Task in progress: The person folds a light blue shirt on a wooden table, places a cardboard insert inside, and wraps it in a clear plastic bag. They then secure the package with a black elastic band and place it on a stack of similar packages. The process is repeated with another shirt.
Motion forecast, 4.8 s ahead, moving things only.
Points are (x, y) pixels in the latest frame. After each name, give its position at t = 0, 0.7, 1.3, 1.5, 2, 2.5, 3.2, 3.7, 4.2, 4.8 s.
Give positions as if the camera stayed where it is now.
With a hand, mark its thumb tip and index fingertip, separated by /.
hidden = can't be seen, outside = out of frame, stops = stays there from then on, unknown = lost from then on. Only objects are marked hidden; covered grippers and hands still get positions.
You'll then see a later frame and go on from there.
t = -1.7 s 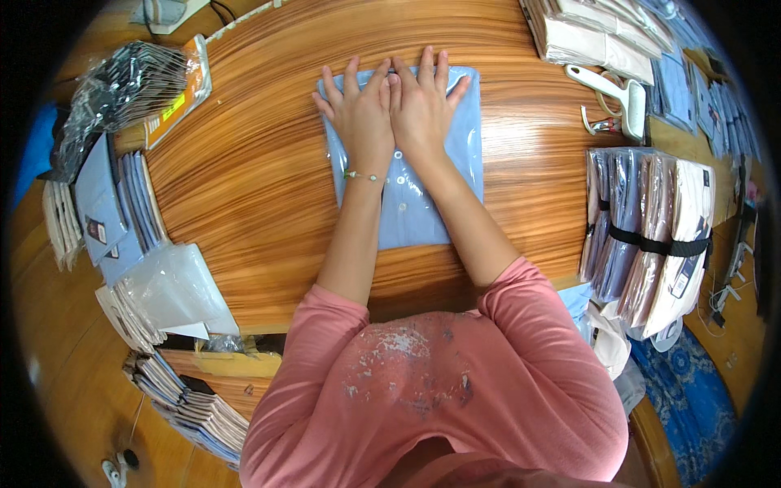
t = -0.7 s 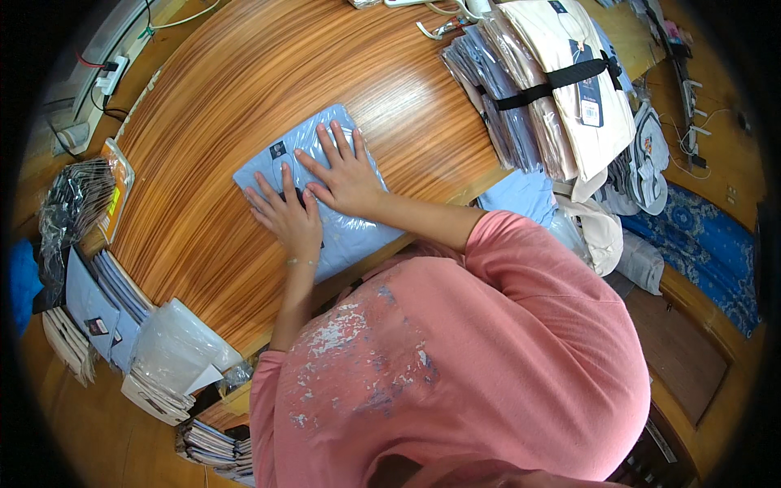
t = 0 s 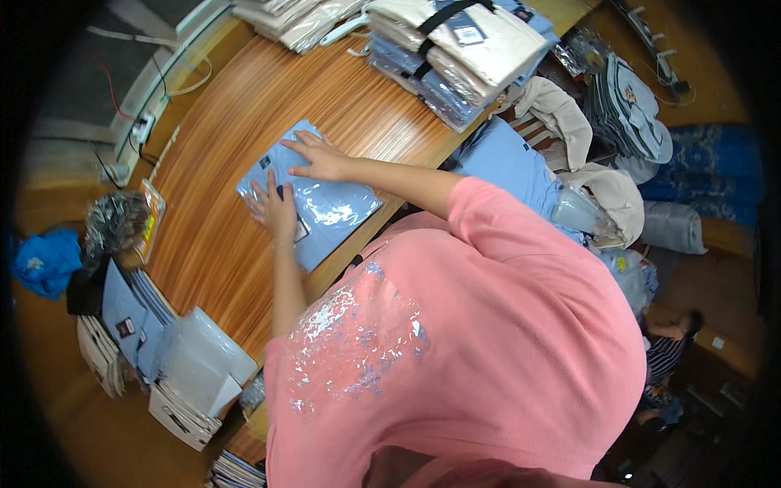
tied bundle of cream and blue shirts: (458, 43) (454, 44) (450, 49) (437, 50) (458, 38) (512, 23) (564, 32) (484, 22) (460, 43) (451, 39)
left hand: (285, 183)/(267, 170) (429, 32)/(419, 44) (429, 54)/(410, 57) (394, 56)/(379, 65) (410, 53)/(411, 53) (542, 66)/(465, 32) (594, 86)/(523, 24) (515, 51)/(440, 39) (457, 62)/(406, 62) (457, 43)/(401, 56)
right hand: (293, 174)/(287, 144) (508, 19)/(491, 18) (506, 27)/(495, 23) (512, 16)/(498, 15) (489, 9)/(476, 22) (564, 13)/(545, 16) (606, 25)/(587, 23) (532, 6)/(521, 14) (493, 10)/(487, 21) (495, 7)/(488, 8)

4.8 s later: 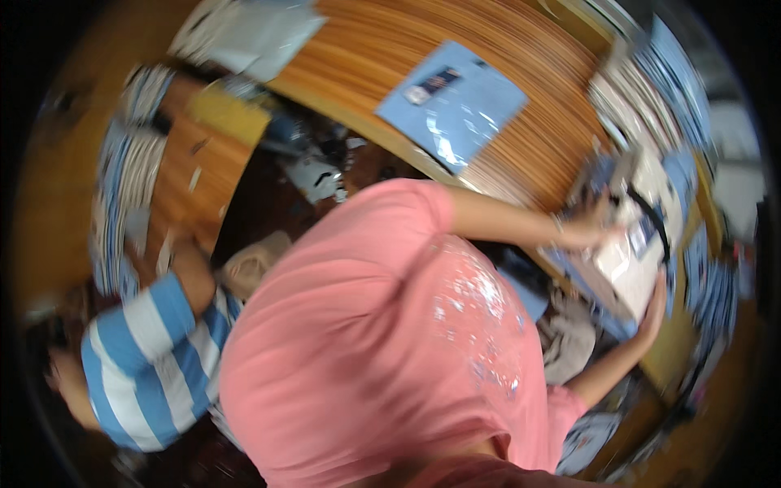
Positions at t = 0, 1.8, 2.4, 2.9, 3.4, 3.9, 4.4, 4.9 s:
black elastic band: hidden hidden (425, 67) (440, 57) (396, 79) (396, 73) (395, 76) (380, 66)
small thread snips: (601, 158) (601, 158) (601, 158) (601, 158) (601, 158) (576, 123) (580, 136) (330, 71)
left hand: (626, 233)/(602, 185) (315, 121)/(320, 125) (344, 64)/(337, 75) (430, 54)/(418, 51) (359, 64)/(345, 72) (333, 64)/(327, 68) (302, 75)/(295, 77) (299, 64)/(292, 73)
right hand: (659, 276)/(656, 271) (317, 125)/(318, 120) (527, 87)/(525, 90) (537, 143)/(543, 150) (559, 131)/(578, 135) (563, 126)/(577, 136) (577, 138)/(585, 146) (345, 72)/(334, 83)

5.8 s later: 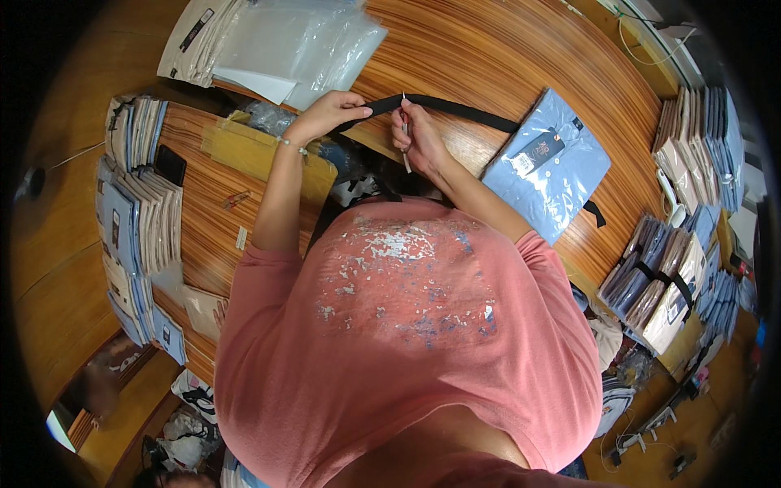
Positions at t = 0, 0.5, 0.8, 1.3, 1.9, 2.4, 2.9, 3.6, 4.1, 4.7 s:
small thread snips: (405, 126) (396, 127) (397, 132) (397, 137) (394, 152) (388, 152) (385, 148) (397, 159) (631, 192) (647, 208)
left hand: (369, 112)/(361, 119) (363, 116)/(357, 123) (363, 117)/(358, 123) (362, 116)/(352, 124) (367, 116)/(363, 123) (373, 110)/(360, 108) (372, 117)/(359, 116) (352, 121)/(345, 107) (459, 110)/(464, 86) (455, 84)/(446, 73)
right hand: (406, 101)/(404, 113) (398, 102)/(394, 117) (397, 104)/(394, 123) (400, 108)/(393, 125) (399, 121)/(391, 141) (393, 128)/(385, 136) (391, 119)/(385, 137) (388, 130)/(385, 139) (637, 183)/(636, 186) (597, 185)/(609, 182)

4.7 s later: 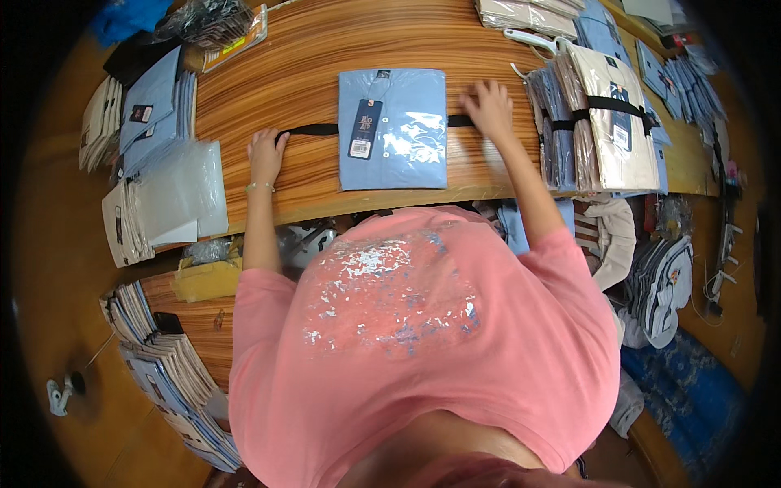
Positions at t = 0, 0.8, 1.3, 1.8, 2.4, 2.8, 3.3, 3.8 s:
light blue bagged shirts: (393, 128) (393, 128) (393, 128) (399, 127) (405, 141) stops
black elastic band: (325, 128) (328, 134) (335, 128) (335, 128) (339, 129) (330, 122) (328, 130) (358, 127)
left hand: (286, 132)/(277, 130) (293, 144)/(284, 155) (319, 107)/(305, 93) (364, 95)/(367, 96) (335, 121)/(326, 118) (297, 122)/(294, 126) (293, 119)/(288, 135) (415, 126)/(407, 110)
right hand: (465, 99)/(476, 86) (501, 145)/(502, 146) (482, 93)/(492, 82) (393, 72)/(398, 61) (481, 122)/(484, 112) (479, 125)/(484, 124) (492, 132)/(490, 129) (391, 131)/(383, 124)

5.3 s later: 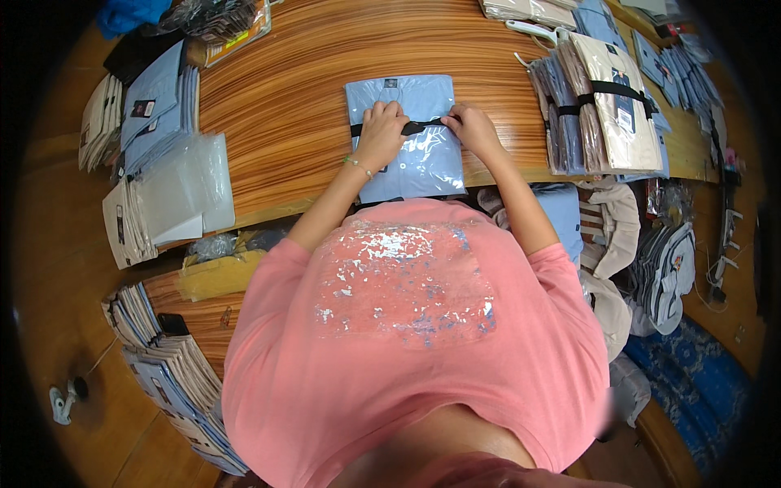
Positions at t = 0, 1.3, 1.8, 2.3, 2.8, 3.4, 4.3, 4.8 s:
light blue bagged shirts: (405, 137) (405, 137) (405, 137) (405, 137) (405, 137) (405, 137) (405, 137) (443, 129)
black elastic band: (414, 127) (426, 123) (436, 130) (442, 120) (428, 110) (428, 110) (448, 119) (452, 123)
left hand: (410, 129)/(403, 124) (446, 113)/(446, 113) (443, 127)/(444, 123) (442, 114)/(436, 110) (426, 121)/(429, 97) (424, 126)/(427, 103) (434, 147)/(435, 103) (392, 130)/(377, 99)
right hand: (443, 121)/(449, 118) (446, 134)/(446, 141) (453, 115)/(450, 111) (450, 116)/(447, 109) (428, 116)/(433, 88) (423, 120)/(430, 94) (471, 136)/(477, 133) (503, 105)/(509, 107)

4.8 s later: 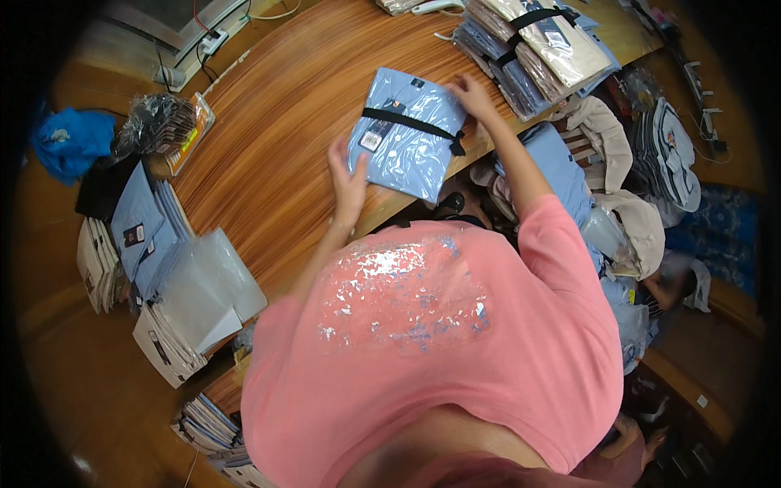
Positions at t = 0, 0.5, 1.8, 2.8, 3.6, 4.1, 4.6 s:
light blue bagged shirts: (408, 133) outside (550, 20) stops
black elastic band: (412, 123) outside (546, 2) stops
loose light blue shirt: (549, 165) (549, 165) (549, 165) (544, 176) (625, 162) (671, 195) (613, 197)
left hand: (366, 155)/(338, 136) (304, 93)/(248, 77) (501, 148)/(491, 101) (543, 167)/(547, 166) (634, 149)/(632, 144) (683, 161)/(680, 152) (612, 176)/(609, 169)
right hand: (447, 85)/(452, 83) (577, 27)/(577, 20) (646, 406)/(635, 398) (549, 176)/(551, 173) (618, 170)/(623, 167) (677, 181)/(682, 181) (624, 191)/(624, 189)

